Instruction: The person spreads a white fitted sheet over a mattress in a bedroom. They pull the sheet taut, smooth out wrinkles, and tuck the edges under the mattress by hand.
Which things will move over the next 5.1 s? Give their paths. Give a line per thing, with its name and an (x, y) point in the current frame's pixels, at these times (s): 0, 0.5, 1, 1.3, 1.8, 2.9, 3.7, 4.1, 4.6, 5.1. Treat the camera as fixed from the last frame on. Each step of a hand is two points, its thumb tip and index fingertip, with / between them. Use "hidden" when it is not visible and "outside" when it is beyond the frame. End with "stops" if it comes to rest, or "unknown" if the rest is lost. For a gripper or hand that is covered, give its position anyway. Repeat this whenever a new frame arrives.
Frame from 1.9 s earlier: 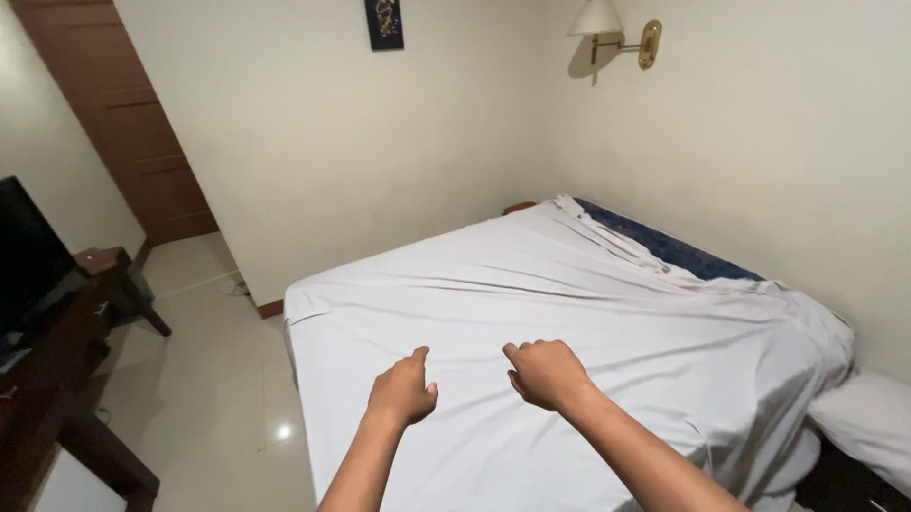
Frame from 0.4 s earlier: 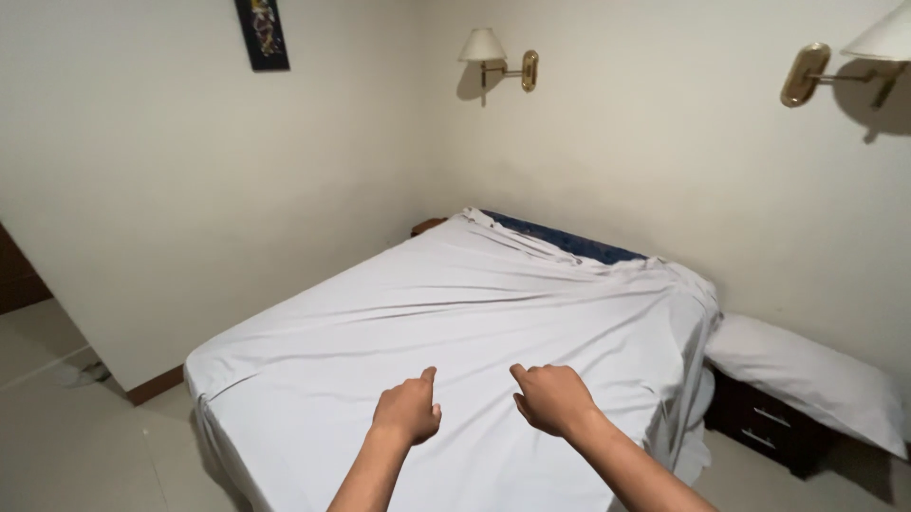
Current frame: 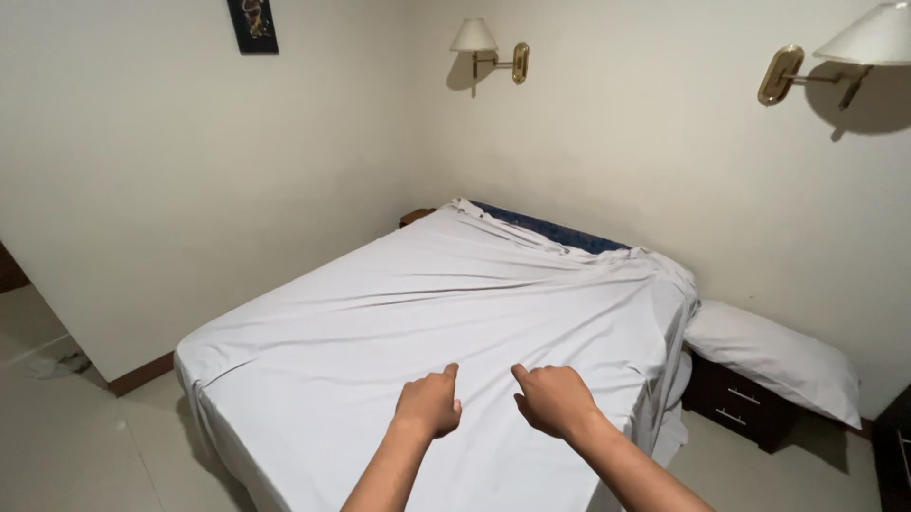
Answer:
left hand: (453, 403)/(450, 365) (461, 403)/(460, 360) (441, 386)/(446, 338) (367, 393)/(375, 344) (343, 410)/(352, 361) (309, 365)/(326, 323) (335, 355)/(353, 315) (342, 341)/(366, 307) (345, 341)/(373, 308) (332, 369)/(367, 335)
right hand: (521, 395)/(527, 380) (538, 392)/(546, 385) (527, 370)/(537, 353) (457, 390)/(471, 368) (404, 408)/(415, 379) (355, 363)/(373, 341) (392, 355)/(411, 335) (396, 355)/(418, 336) (373, 361)/(397, 345) (367, 395)/(395, 377)

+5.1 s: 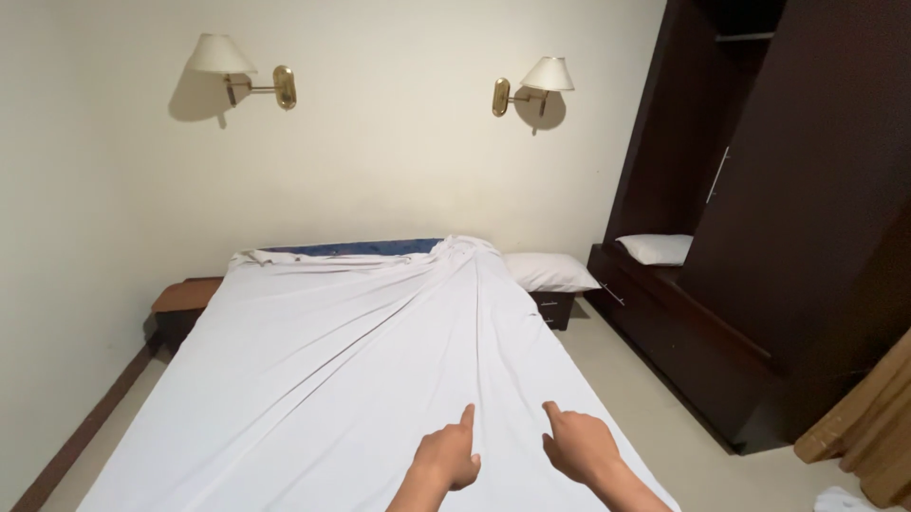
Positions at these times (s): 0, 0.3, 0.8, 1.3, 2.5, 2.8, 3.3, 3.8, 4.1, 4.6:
left hand: (470, 461)/(462, 405) (449, 462)/(446, 405) (326, 467)/(334, 411) (292, 487)/(304, 428) (126, 481)/(151, 433) (132, 496)/(154, 458) (133, 507)/(155, 465) (106, 473)/(136, 436) (83, 455)/(111, 422) (97, 440)/(127, 410)
right hand: (549, 439)/(550, 407) (531, 440)/(534, 409) (400, 458)/(410, 427) (361, 473)/(368, 445) (186, 493)/(202, 480) (185, 506)/(205, 490) (214, 507)/(233, 489) (178, 477)/(198, 463) (120, 477)/(139, 465) (141, 459)/(160, 448)

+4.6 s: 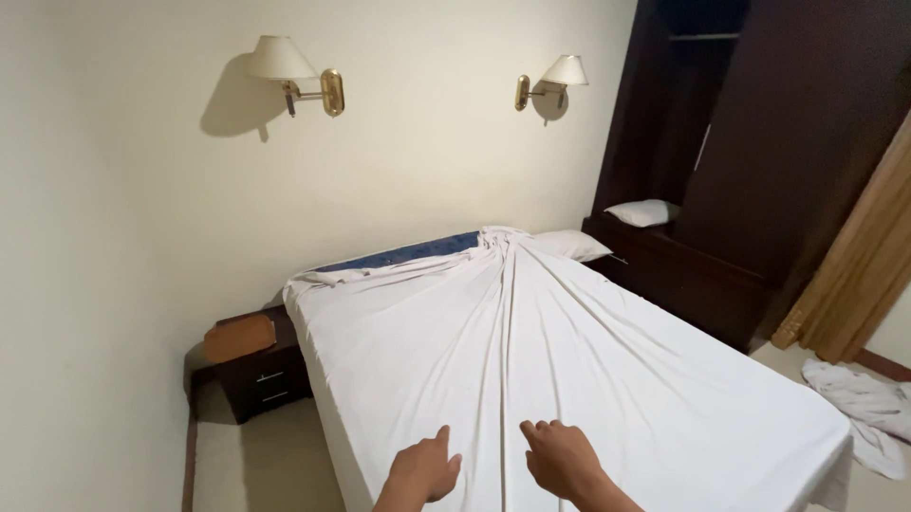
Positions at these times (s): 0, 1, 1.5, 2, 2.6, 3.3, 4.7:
left hand: (454, 457)/(439, 427) (427, 397)/(425, 374) (442, 389)/(441, 366) (438, 384)/(439, 361) (399, 352)/(404, 334) (405, 339)/(410, 323) (382, 282)/(387, 267)
right hand: (532, 453)/(535, 440) (487, 411)/(493, 402) (499, 398)/(506, 390) (495, 389)/(501, 384) (439, 361)/(445, 357) (444, 331)/(451, 325) (406, 273)/(423, 257)

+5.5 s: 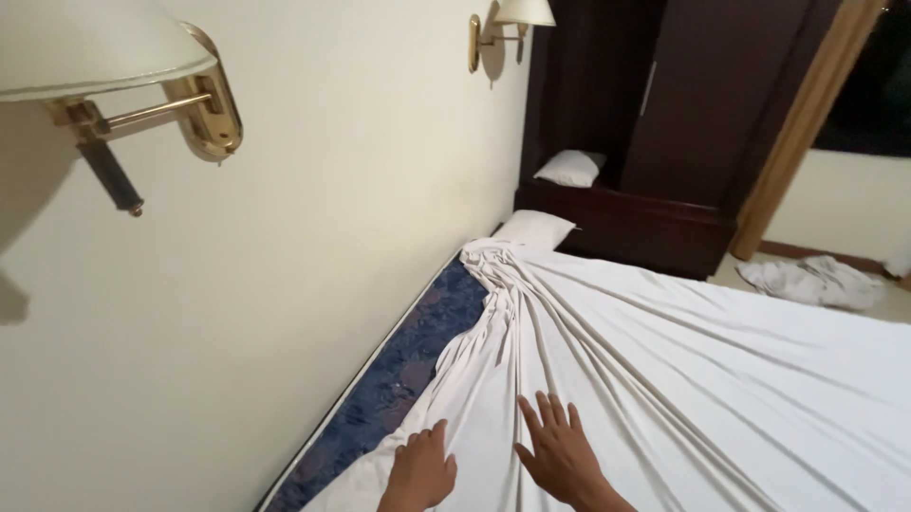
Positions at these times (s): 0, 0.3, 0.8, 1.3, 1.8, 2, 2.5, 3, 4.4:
white fitted sheet: (641, 398) (641, 398) (641, 398) (641, 398) (641, 398) (641, 398) (641, 398) (514, 386) (442, 450)
left hand: (453, 462)/(441, 423) (431, 461)/(422, 425) (422, 496)/(409, 463) outside/(380, 490) (416, 494)/(398, 466) (413, 504)/(401, 477) (413, 507)/(408, 500) (409, 490)/(408, 464) outside
right hand: (517, 448)/(526, 398) (493, 461)/(502, 413) (474, 462)/(485, 427) (431, 477)/(441, 445) (416, 469)/(418, 434) (419, 481)/(420, 444) (428, 495)/(428, 458) (428, 470)/(419, 437) outside

